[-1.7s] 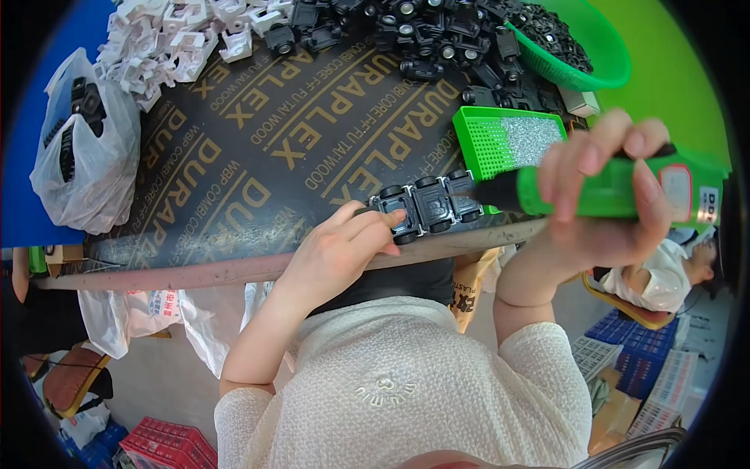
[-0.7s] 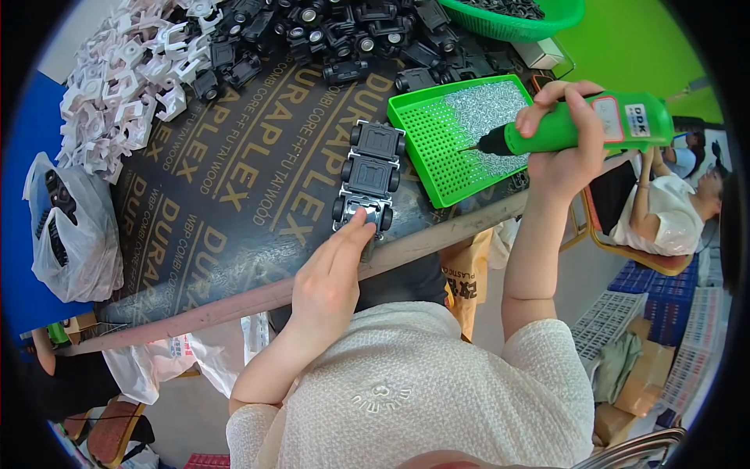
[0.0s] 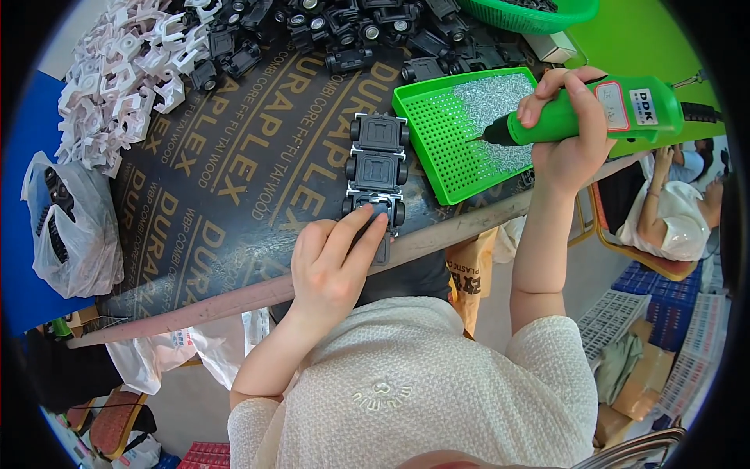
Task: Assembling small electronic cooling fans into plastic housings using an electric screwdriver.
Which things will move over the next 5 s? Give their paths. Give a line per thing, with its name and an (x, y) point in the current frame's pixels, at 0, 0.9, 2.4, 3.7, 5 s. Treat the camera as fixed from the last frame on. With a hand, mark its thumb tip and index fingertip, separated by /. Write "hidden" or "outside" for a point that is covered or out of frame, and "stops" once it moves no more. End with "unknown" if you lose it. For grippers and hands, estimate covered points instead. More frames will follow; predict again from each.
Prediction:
green electric screwdriver: (586, 115) (526, 170) (585, 115) (490, 164) (560, 140)
black toy car: (375, 211) (392, 198) (386, 199) (392, 199) (371, 200)
left hand: (367, 248)/(376, 219) (389, 227)/(392, 208) (369, 232)/(387, 206) (387, 229)/(395, 202) (379, 205)/(340, 154)
right hand: (574, 83)/(561, 77) (508, 131)/(487, 91) (577, 87)/(561, 83) (458, 168)/(460, 124) (565, 119)/(549, 53)

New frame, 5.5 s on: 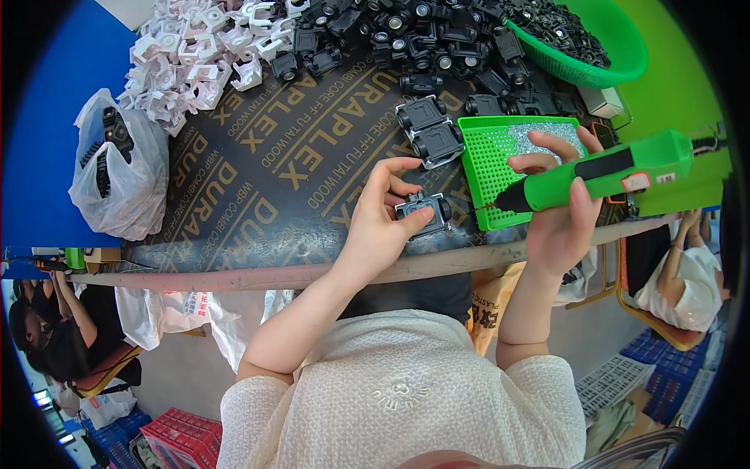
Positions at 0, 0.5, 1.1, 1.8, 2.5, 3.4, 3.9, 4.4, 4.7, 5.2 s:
green electric screwdriver: (595, 176) (598, 165) (598, 165) (598, 165) (598, 165) (598, 165) (598, 165) (598, 165) (598, 165) (579, 158)
green perforated tray of screws: (521, 168) (521, 168) (521, 168) (521, 168) (521, 168) (521, 168) (521, 168) (521, 168) (521, 168) (498, 170)
black toy car: (423, 216) (428, 213) (438, 169) (385, 153) hidden hidden hidden hidden hidden hidden
black toy car: (437, 144) (437, 144) (438, 137) (404, 121) (411, 119) hidden hidden hidden hidden hidden
black toy car: (422, 115) (422, 115) (419, 108) (415, 96) (414, 94) hidden hidden hidden hidden hidden
left hand: (430, 216)/(415, 165) (440, 234)/(426, 185) (438, 187)/(445, 107) (382, 176)/(382, 106) (422, 137)/(421, 89) (249, 278)/(246, 263) (252, 278)/(248, 266) (255, 282)/(255, 277) (285, 315)/(291, 295) (444, 161)/(420, 104)
right hand: (578, 179)/(575, 123) (556, 214)/(598, 189) (555, 217)/(583, 208) (555, 215)/(575, 205) (551, 208)/(562, 201) (549, 203)/(560, 198) (584, 196)/(600, 194) (593, 177)/(609, 171) (577, 178)/(599, 171) (524, 213)/(552, 159)

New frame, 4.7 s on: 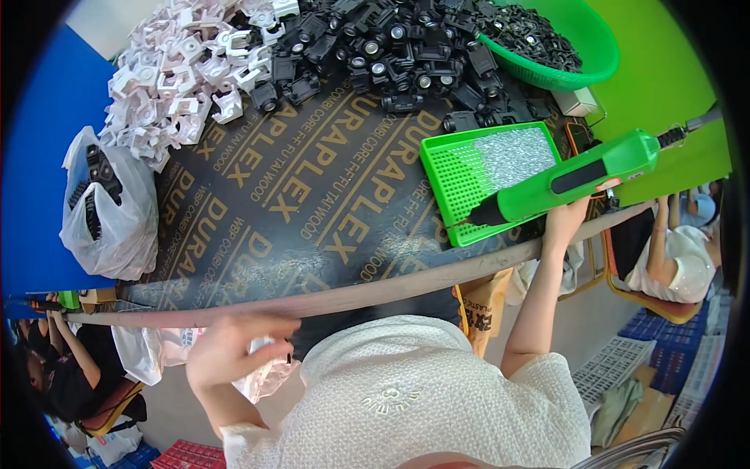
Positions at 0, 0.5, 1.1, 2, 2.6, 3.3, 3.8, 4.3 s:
green electric screwdriver: (568, 179) (559, 176) (628, 191) (570, 126) stops
green perforated tray of screws: (495, 179) (481, 183) (418, 203) (409, 211) stops
left hand: (290, 343)/(294, 323) (429, 181)/(402, 128) (332, 214)/(325, 160) (335, 234)/(315, 194) stops
right hand: (558, 181)/(578, 172) (510, 226)/(532, 172) (589, 183)/(606, 169) (357, 282)/(369, 200) (394, 266)/(374, 188) (395, 288)/(351, 229) (393, 270)/(352, 212) (447, 219)/(436, 189)

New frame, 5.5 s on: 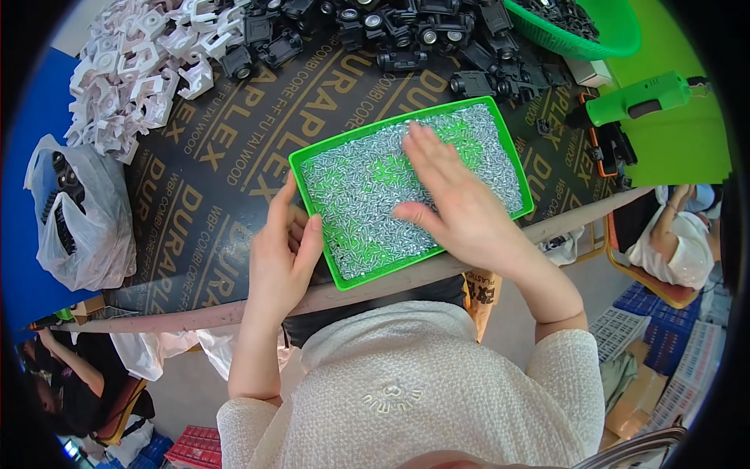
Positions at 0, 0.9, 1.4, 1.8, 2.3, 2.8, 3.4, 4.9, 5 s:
right hand: (396, 216)/(413, 140) (401, 278)/(364, 250) (398, 274)/(353, 242) (372, 247)/(331, 194) (396, 274)/(351, 242) (410, 249)/(376, 168) (393, 282)/(345, 224) (392, 243)/(359, 164) (395, 272)/(348, 202)

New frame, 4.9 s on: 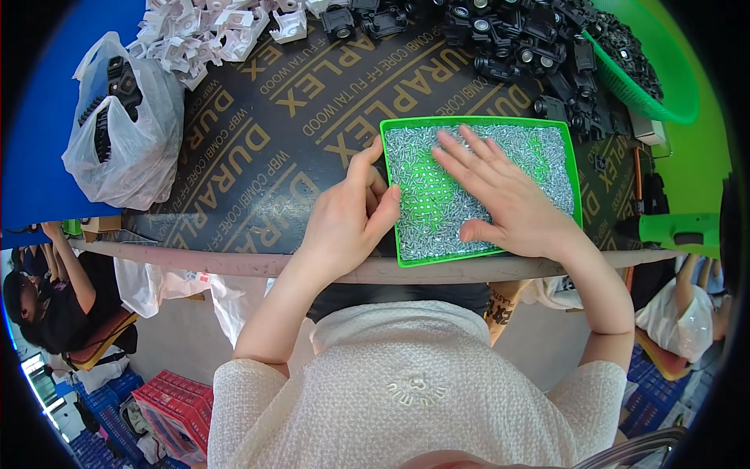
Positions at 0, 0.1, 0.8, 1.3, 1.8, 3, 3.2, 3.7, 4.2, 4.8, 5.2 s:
right hand: (453, 234)/(441, 150) (450, 263)/(422, 183) (474, 280)/(436, 223) (460, 263)/(423, 198) (462, 255)/(426, 192) (453, 189)/(445, 147) (415, 208)/(405, 162) (483, 271)/(467, 246) (420, 260)/(416, 249) (453, 254)/(453, 233) (428, 250)/(434, 228)

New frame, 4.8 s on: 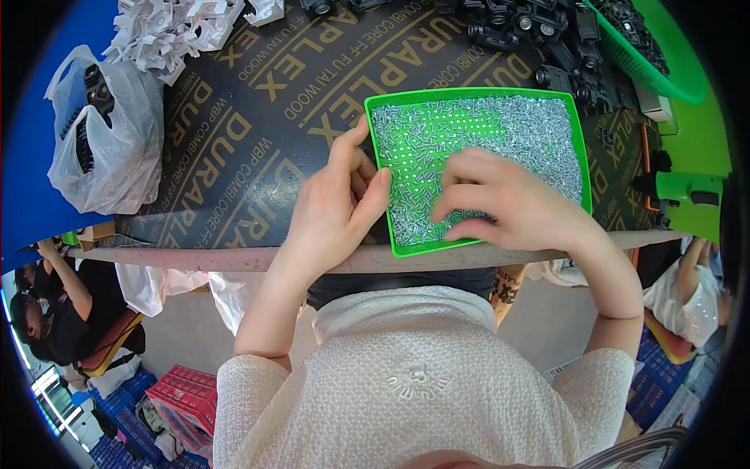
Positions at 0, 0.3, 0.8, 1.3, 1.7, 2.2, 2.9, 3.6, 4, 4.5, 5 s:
green perforated tray of screws: (478, 166) (478, 166) (478, 166) (478, 166) (478, 166) (478, 166) (478, 166) (469, 161) (434, 124) (430, 154) (425, 161)
right hand: (454, 238)/(453, 217) (427, 234)/(432, 211) (466, 236)/(464, 217) (451, 228)/(458, 214) (446, 238)/(448, 223) (486, 231)/(484, 218) (442, 222)/(449, 214) (573, 165)/(568, 165) (544, 145)/(541, 162) (540, 154)/(533, 154) (537, 158)/(530, 162)

